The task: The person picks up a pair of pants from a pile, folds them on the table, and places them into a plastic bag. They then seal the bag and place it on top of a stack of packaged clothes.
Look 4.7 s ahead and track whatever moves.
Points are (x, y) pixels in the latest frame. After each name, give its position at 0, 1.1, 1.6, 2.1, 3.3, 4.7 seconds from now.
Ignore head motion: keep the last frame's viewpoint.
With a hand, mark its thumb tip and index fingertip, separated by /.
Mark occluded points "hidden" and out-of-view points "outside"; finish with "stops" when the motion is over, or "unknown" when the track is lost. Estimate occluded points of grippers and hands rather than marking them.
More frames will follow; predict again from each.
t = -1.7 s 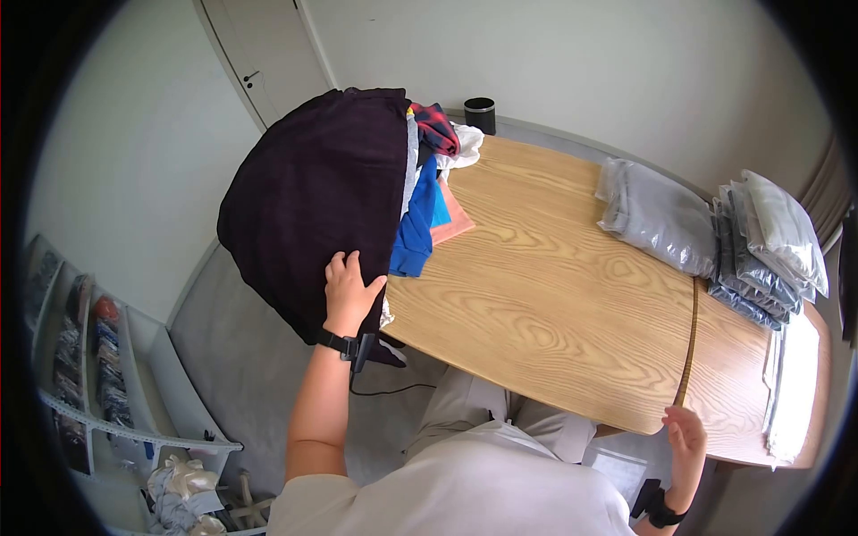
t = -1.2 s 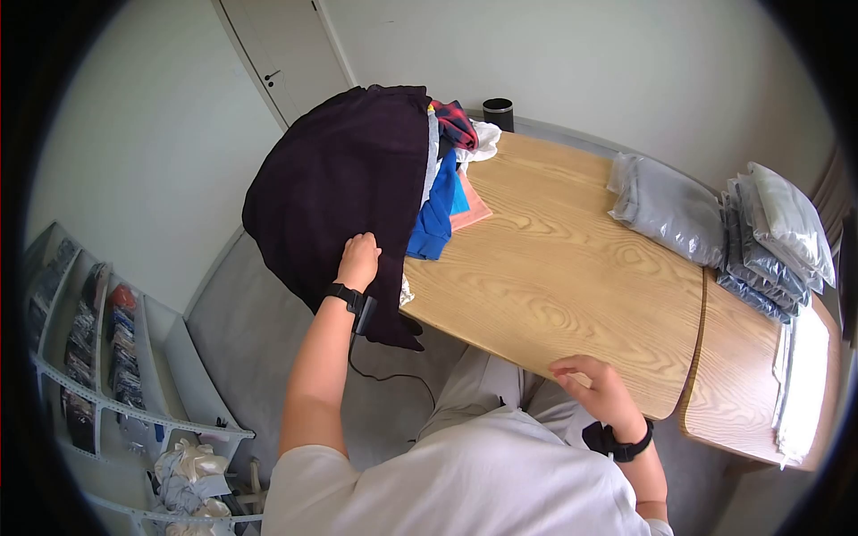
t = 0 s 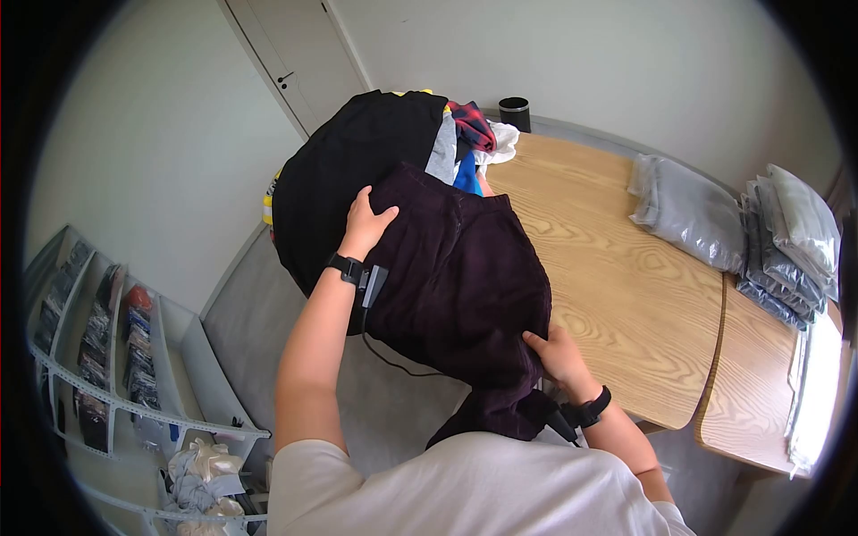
dark purple corduroy pants: (456, 288) (300, 303) (228, 313) (275, 355) (332, 338) (344, 320)
left hand: (393, 209)/(368, 187) (117, 280)/(126, 262) (58, 319)/(64, 309) (151, 357)/(153, 328) (257, 259)/(267, 243) (253, 247)/(224, 219)

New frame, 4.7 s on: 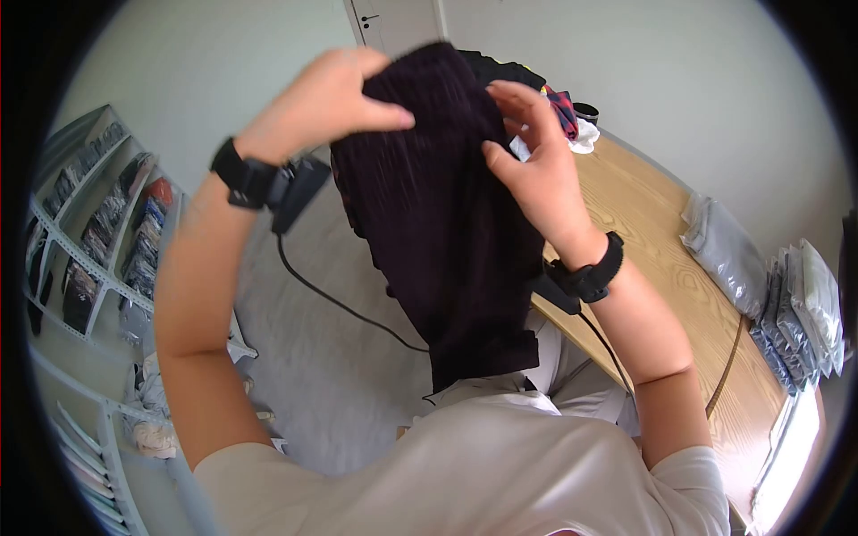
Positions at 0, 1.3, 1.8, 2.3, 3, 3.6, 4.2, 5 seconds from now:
dark purple corduroy pants: (442, 228) (331, 161) (306, 147) (320, 153) (512, 238) (690, 314) (663, 332) (665, 346)
right hand: (487, 141)/(495, 89) (466, 242)/(473, 229) (444, 342)/(443, 326) (464, 325)/(467, 317) (649, 358)/(651, 352) (790, 392)/(801, 382) (758, 414)/(751, 432) (779, 427)/(767, 434)

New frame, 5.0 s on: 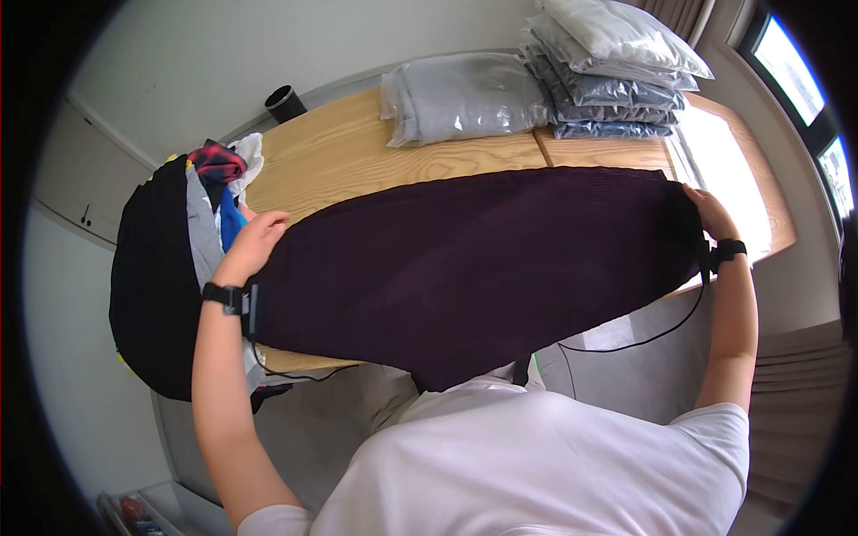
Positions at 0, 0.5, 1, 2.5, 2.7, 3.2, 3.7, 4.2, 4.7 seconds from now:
dark purple corduroy pants: (463, 268) (477, 263) (487, 252) (433, 270) (436, 271) (425, 274) (415, 276) (416, 272) (421, 256)
left hand: (283, 227)/(286, 219) (297, 215)/(292, 215) (300, 219)/(294, 221) (245, 282)/(225, 297) (235, 273)/(223, 287) (281, 304)/(280, 276) (397, 358)/(409, 340) (362, 348)/(359, 333) (361, 298)/(354, 307)
right hand: (685, 181)/(677, 194) (685, 183)/(682, 189) (677, 183)/(677, 184) (685, 211)/(691, 229) (694, 210)/(698, 226) (645, 249)/(651, 223) (465, 352)/(433, 332) (488, 340)/(478, 324) (482, 270)/(493, 268)

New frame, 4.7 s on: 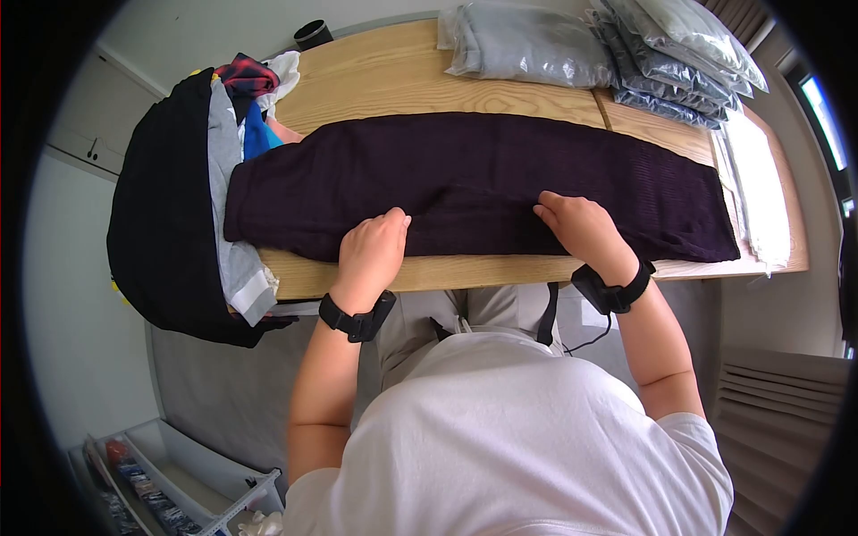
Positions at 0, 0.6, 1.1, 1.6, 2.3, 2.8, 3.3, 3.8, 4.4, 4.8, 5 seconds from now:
dark purple corduroy pants: (476, 185) (456, 196) (498, 194) (512, 192) (551, 183) (540, 183) (535, 179) (530, 182) (518, 184) stops
left hand: (405, 220)/(395, 229) (340, 273)/(333, 252) (494, 267)/(498, 219) unknown
right hand: (539, 209)/(548, 210) (550, 213)/(558, 214) (571, 219)/(581, 226) (710, 242)/(728, 239) (748, 209)/(744, 209) (734, 208)/(722, 199) (652, 235)/(645, 188) (641, 229)/(633, 185) (645, 174)/(635, 138) (665, 195)/(690, 175) (679, 224)/(690, 219)

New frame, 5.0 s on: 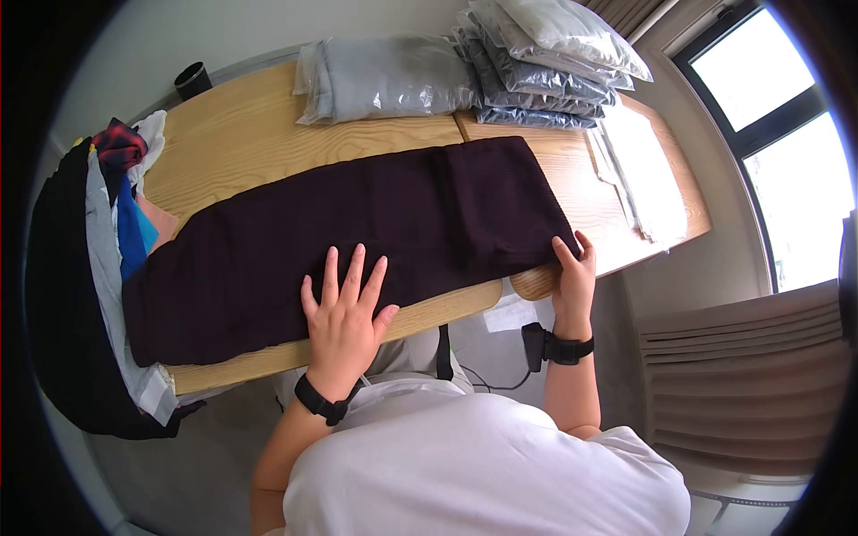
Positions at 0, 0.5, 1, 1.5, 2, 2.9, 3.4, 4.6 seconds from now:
dark purple corduroy pants: (375, 234) (351, 244) (292, 261) (285, 265) (285, 276) (277, 278) (276, 271) (266, 268)
left hand: (390, 308)/(381, 260) (389, 308)/(381, 261) (386, 311)/(369, 269) (380, 318)/(367, 278) (315, 303)/(319, 268) (325, 291)/(298, 246) (320, 294)/(291, 244) (338, 312)/(321, 256)
right hand: (557, 238)/(570, 228) (511, 243)/(507, 233) (404, 294)/(365, 258) (391, 304)/(349, 277) (410, 239)/(400, 215) (422, 284)/(404, 241) (425, 281)/(394, 242) (425, 298)/(405, 243)

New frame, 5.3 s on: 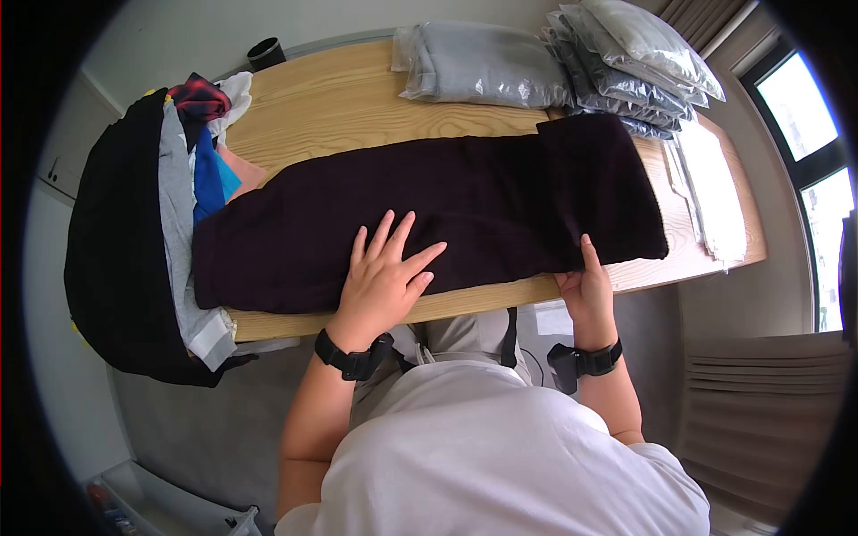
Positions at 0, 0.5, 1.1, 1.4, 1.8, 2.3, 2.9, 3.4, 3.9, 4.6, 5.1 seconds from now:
dark purple corduroy pants: (436, 217) (442, 216) (441, 220) (445, 215) (445, 213) (451, 217) (481, 212) (482, 213) (477, 210) (451, 211) (452, 211)
right hand: (588, 235)/(571, 230) (565, 216)/(577, 215) (557, 232)/(569, 214) (564, 217)/(568, 193) (535, 223)/(540, 204) (544, 241)/(535, 226) (615, 266)/(615, 219) (630, 259)/(645, 220) (640, 229)/(628, 201) (590, 148)/(585, 132) (630, 212)/(626, 207)

